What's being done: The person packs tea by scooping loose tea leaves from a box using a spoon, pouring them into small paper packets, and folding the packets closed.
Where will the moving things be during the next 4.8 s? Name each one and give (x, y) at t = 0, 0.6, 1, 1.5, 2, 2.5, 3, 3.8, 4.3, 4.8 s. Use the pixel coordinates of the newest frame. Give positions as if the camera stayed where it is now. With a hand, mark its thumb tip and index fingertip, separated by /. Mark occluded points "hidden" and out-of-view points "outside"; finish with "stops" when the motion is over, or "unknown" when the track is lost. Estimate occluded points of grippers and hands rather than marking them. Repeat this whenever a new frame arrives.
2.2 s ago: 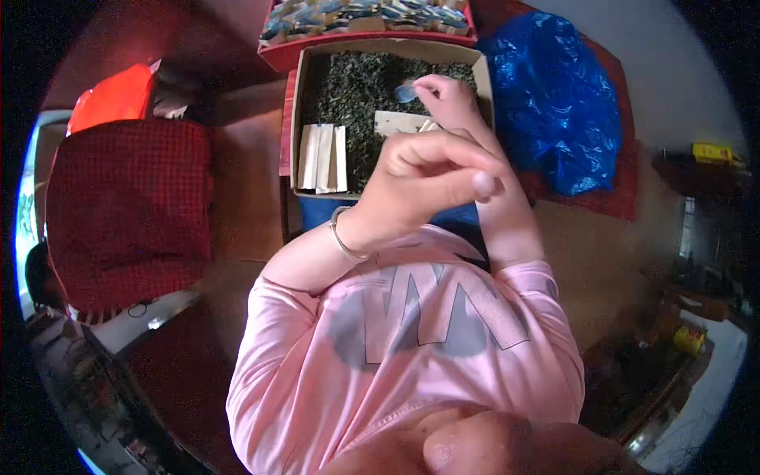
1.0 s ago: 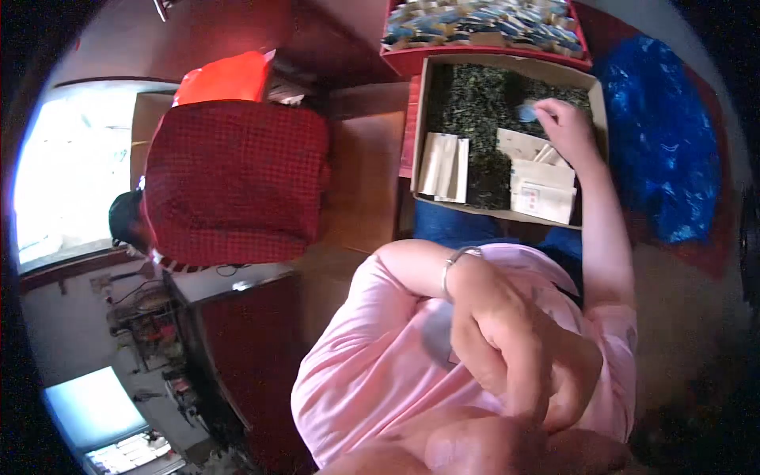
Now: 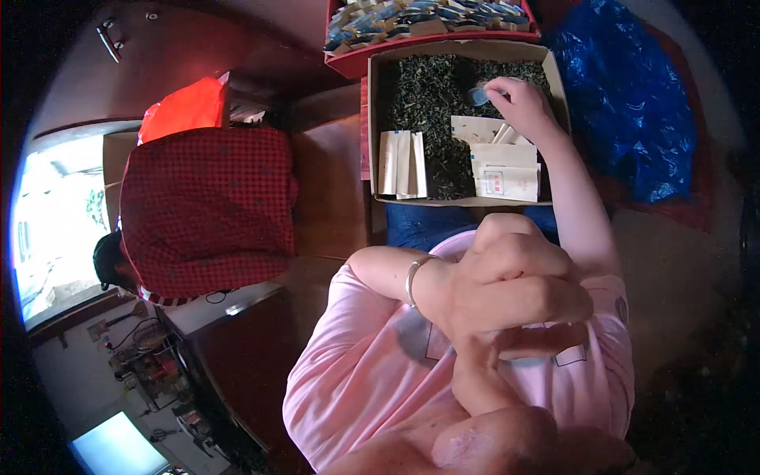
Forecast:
left hand: (559, 370)/(570, 360) (558, 213)/(546, 165) (527, 164)/(532, 161) (497, 168)/(499, 172) (514, 205)/(512, 199) (520, 226)/(515, 220) (518, 222)/(515, 217) (326, 325)/(438, 408) (295, 294)/(347, 376) (291, 279)/(346, 361)
right hand: (490, 92)/(488, 87) (488, 92)/(488, 88) (488, 93)/(488, 88) (539, 161)/(535, 144) (514, 217)/(512, 198) (524, 224)/(517, 221) (522, 224)/(516, 215) (618, 177)/(614, 172) (647, 213)/(641, 210) (630, 236)/(628, 233)

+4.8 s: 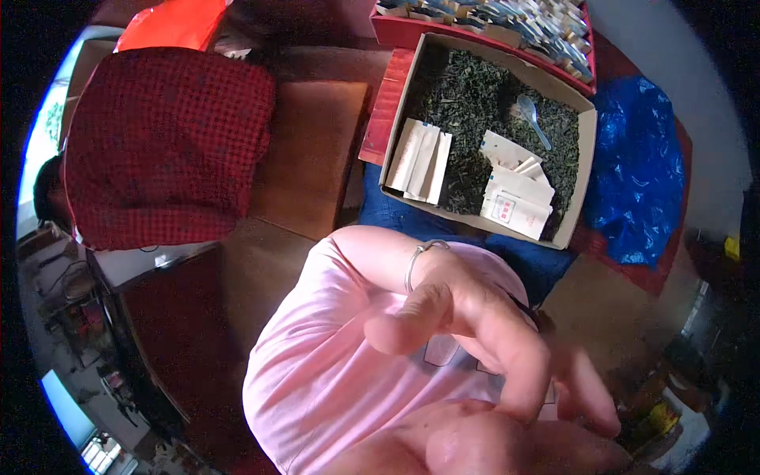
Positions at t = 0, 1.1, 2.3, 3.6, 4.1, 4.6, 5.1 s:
left hand: (343, 320)/(501, 451) (400, 378)/outside (563, 148)/(572, 190) (572, 324)/(559, 305) (523, 217)/(530, 204) (525, 220)/(534, 204) (519, 223)/(531, 211)
right hand: (590, 282)/(588, 278) (604, 202)/(605, 199) (541, 137)/(547, 137) (549, 132)/(550, 127) (559, 125)/(559, 118) (543, 136)/(542, 127) (531, 136)/(530, 126)

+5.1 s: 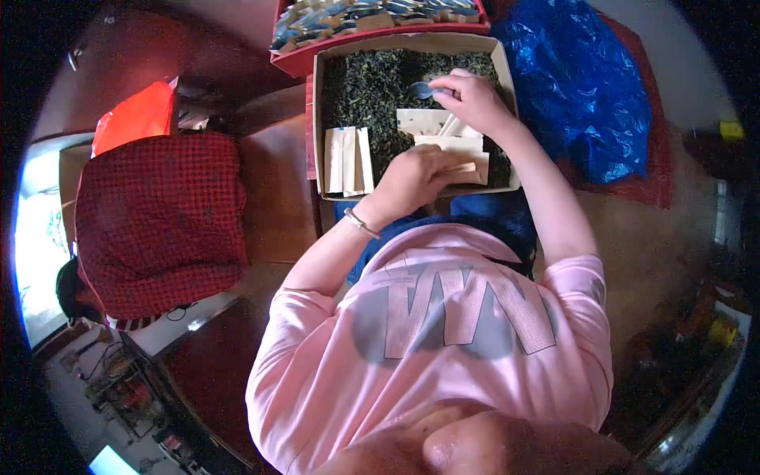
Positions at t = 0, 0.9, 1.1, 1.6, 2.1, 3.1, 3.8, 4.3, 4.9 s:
small translucent blue plastic spoon: (427, 90) (409, 78) (411, 76) (420, 54) (361, 71) (404, 71) (415, 84) (391, 60) (389, 72)
kraft paper tea packet: (454, 170) (402, 82) (397, 73) (403, 78) (409, 78) (400, 72) stops
left hand: (451, 179)/(458, 163) (407, 90)/(401, 68) (407, 82)/(400, 65) (424, 93)/(400, 58) (425, 96)/(403, 61) (426, 92)/(398, 58) stops
right hand: (437, 96)/(433, 87) (425, 80)/(424, 84) (437, 71)/(433, 74) (479, 54)/(471, 56) (435, 77)/(432, 67) (463, 58)/(461, 59) (446, 76)/(446, 71) (466, 50)/(460, 48) (447, 64)/(446, 57)

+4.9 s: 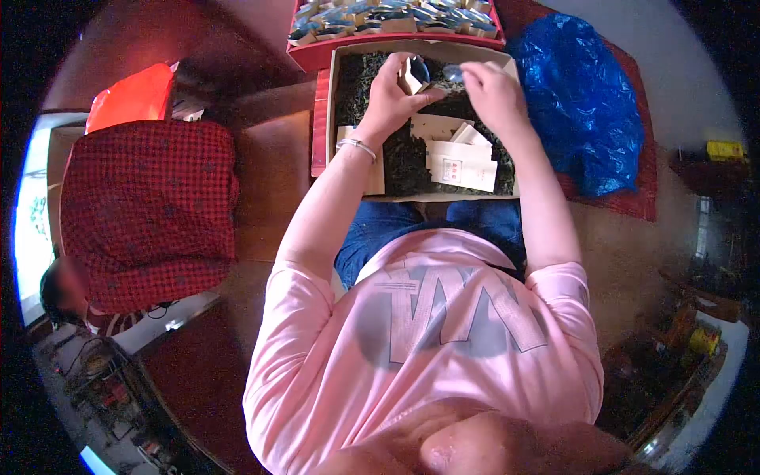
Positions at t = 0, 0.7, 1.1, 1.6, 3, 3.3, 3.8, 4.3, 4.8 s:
small translucent blue plastic spoon: (457, 74) (457, 61) (456, 66) (483, 108) (482, 111) (490, 104) (487, 109) (486, 110) (464, 77)
kraft paper tea packet: (414, 75) (413, 76) (408, 76) (393, 81) hidden hidden hidden hidden hidden
kraft paper tea packet: (463, 172) (463, 172) (463, 172) (463, 172) (463, 172) (463, 172) (455, 156) (410, 108) (373, 86)
kraft paper tea packet: hidden hidden hidden hidden hidden hidden (465, 154) (443, 118) (444, 112)
left hand: (444, 96)/(418, 61) (441, 96)/(416, 63) (437, 87)/(416, 46) (385, 86)/(386, 70) (374, 111)/(364, 95) (374, 146)/(365, 129) (443, 163)/(439, 147) (402, 125)/(399, 111) (387, 101)/(380, 87)
right hand: (467, 74)/(466, 68) (477, 66)/(468, 55) (475, 80)/(470, 69) (500, 118)/(495, 109) (499, 117)/(495, 107) (506, 114)/(503, 102) (503, 116)/(499, 106) (501, 114)/(498, 105) (476, 77)/(474, 68)

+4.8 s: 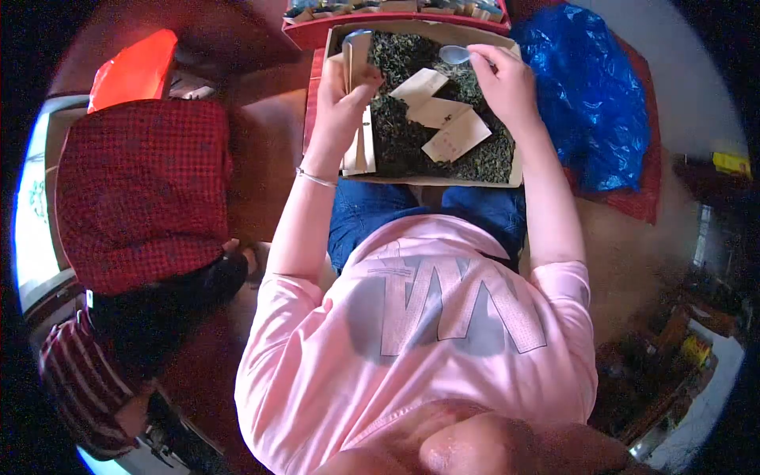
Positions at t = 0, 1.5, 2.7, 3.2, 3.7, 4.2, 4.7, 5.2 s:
small translucent blue plastic spoon: (461, 55) hidden (476, 43) (450, 34) (446, 64) (427, 54) (502, 87) (494, 108)
kraft paper tea packet: (356, 61) (407, 61) (403, 57) (400, 56) (395, 59) (392, 62) (390, 39) (456, 6)
left hand: (372, 77)/(365, 62) (419, 83)/(399, 48) (423, 73)/(404, 47) (423, 75)/(400, 49) (423, 73)/(401, 49) (419, 68)/(389, 25) (374, 37)/(374, 23) outside
right hand: (474, 54)/(472, 45) (419, 75)/(409, 62) (500, 40)/(490, 35) (475, 44)/(468, 32) (458, 54)/(452, 54) (455, 70)/(447, 58) (520, 98)/(515, 89) (498, 109)/(495, 103)

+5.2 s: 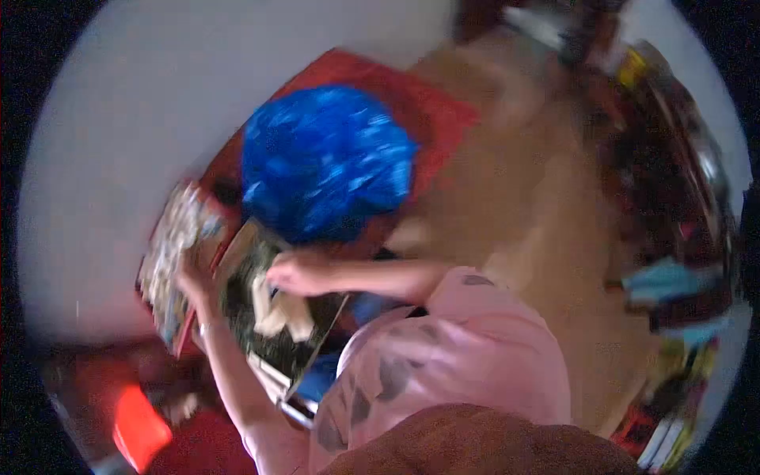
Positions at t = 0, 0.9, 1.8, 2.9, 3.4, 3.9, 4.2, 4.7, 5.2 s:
small translucent blue plastic spoon: (273, 289) (267, 281) (244, 302) (214, 331) (251, 295) (209, 330) (221, 308) (262, 299) (268, 300)
kraft paper tea packet: (262, 294) (269, 320) (219, 325) (221, 323) (221, 323) (221, 324) (219, 331) (206, 328) (196, 267)
left hand: (195, 253)/(196, 245) (272, 285)/(256, 283) (240, 324)/(211, 313) (240, 321)/(213, 309) (238, 318)/(213, 308) (240, 320)/(213, 308) (238, 322)/(202, 314) (206, 332)/(200, 328) (199, 271)/(190, 261)
right hand: (275, 286)/(271, 284) (269, 273)/(267, 269) (245, 296)/(242, 294) (223, 327)/(216, 324) (248, 294)/(249, 291) (222, 324)/(214, 322) (233, 302)/(226, 302) (273, 290)/(267, 289) (276, 293)/(272, 290)

